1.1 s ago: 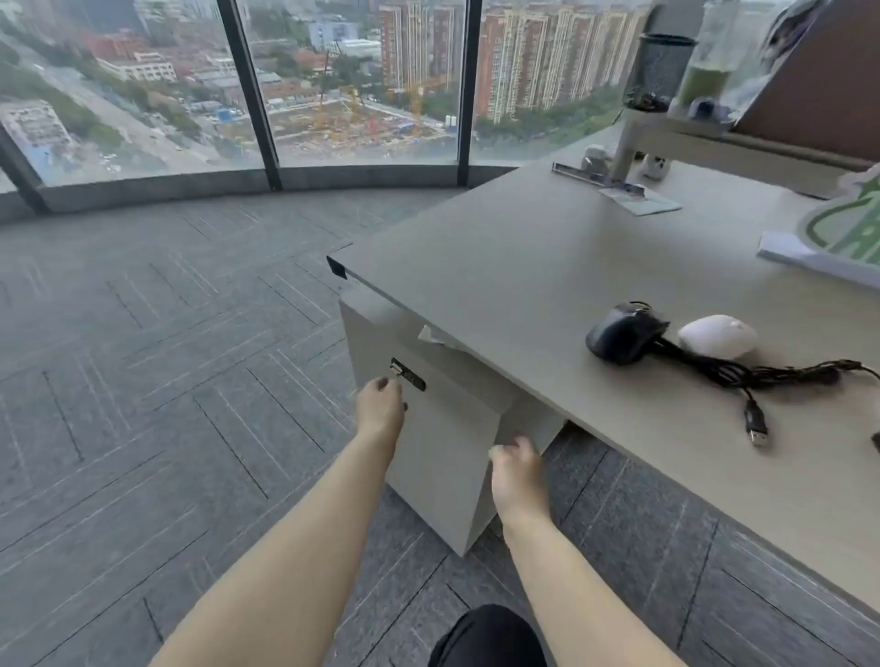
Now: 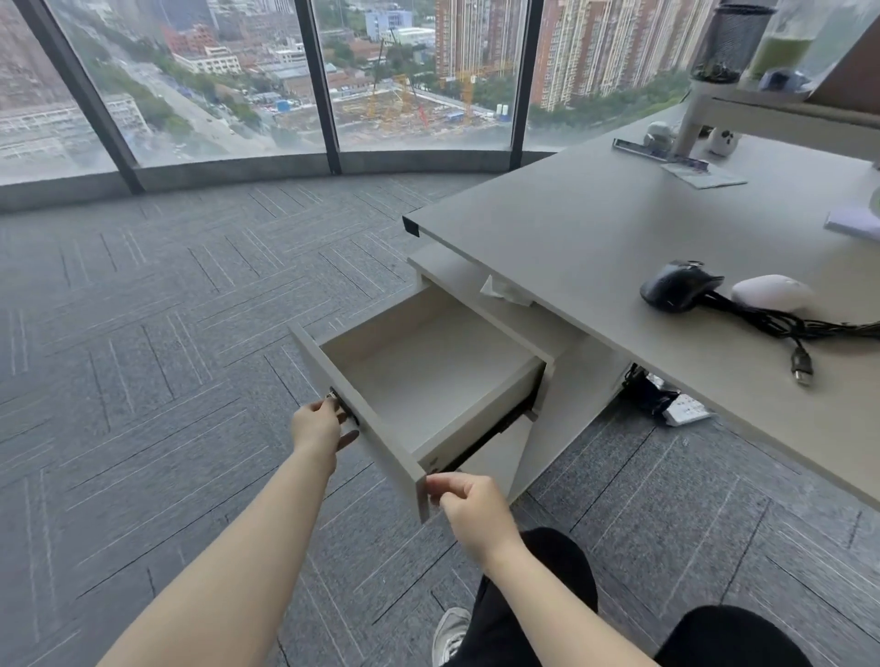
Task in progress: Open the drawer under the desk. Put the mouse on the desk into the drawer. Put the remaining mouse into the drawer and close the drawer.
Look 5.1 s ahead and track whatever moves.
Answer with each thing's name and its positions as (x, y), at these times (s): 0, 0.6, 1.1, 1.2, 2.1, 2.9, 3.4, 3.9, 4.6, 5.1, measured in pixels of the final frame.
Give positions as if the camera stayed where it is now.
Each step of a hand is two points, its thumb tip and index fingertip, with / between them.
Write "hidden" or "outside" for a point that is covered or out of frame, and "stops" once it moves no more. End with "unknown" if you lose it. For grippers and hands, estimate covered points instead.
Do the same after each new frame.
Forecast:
light gray drawer: (417, 385) (384, 414) (404, 385) stops
black wired mouse: (679, 286) (679, 286) (688, 282) (689, 279) (527, 114) (390, 366) (393, 371) stops
white mouse: (770, 292) (770, 292) (770, 292) (764, 290) (678, 221) (456, 362) (480, 379) stops
black wired mouse: hidden outside outside outside outside outside outside outside outside (797, 235)
left hand: (333, 403)/(339, 403) (270, 405)/(267, 391) (700, 280)/(681, 245) (718, 289)/(692, 248) (551, 128)/(537, 74) (402, 369)/(384, 354) (406, 326)/(399, 311) (811, 329)/(799, 303) outside (804, 261)/(772, 208)
right hand: (447, 500)/(419, 487) (439, 496)/(414, 478) (828, 274)/(821, 253) (809, 259)/(811, 247) (658, 240)/(686, 204) (455, 377)/(459, 353) (470, 336)/(464, 318) outside outside outside

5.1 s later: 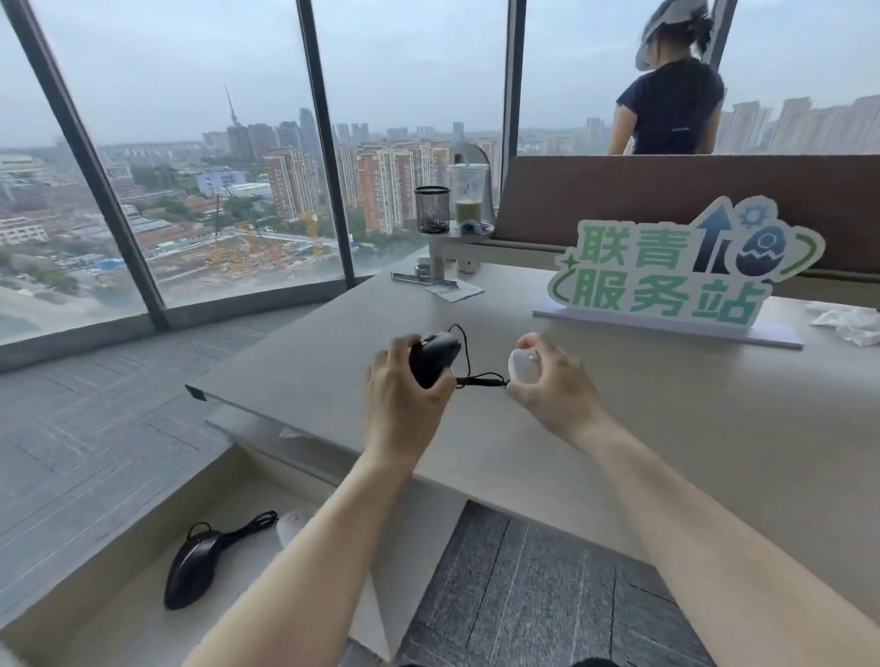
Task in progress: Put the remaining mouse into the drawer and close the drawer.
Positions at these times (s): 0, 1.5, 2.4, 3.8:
light gray drawer: (186, 571) (186, 571) (207, 580) (292, 477)
black wired mouse: (432, 358) outside outside hidden
white mouse: (525, 366) (194, 603) (194, 603) hidden
left hand: (445, 372)/(420, 340) (112, 601)/(117, 589) outside/(85, 660) (271, 485)/(284, 472)
right hand: (512, 385)/(518, 352) (216, 551)/(206, 550) outside (344, 504)/(372, 483)

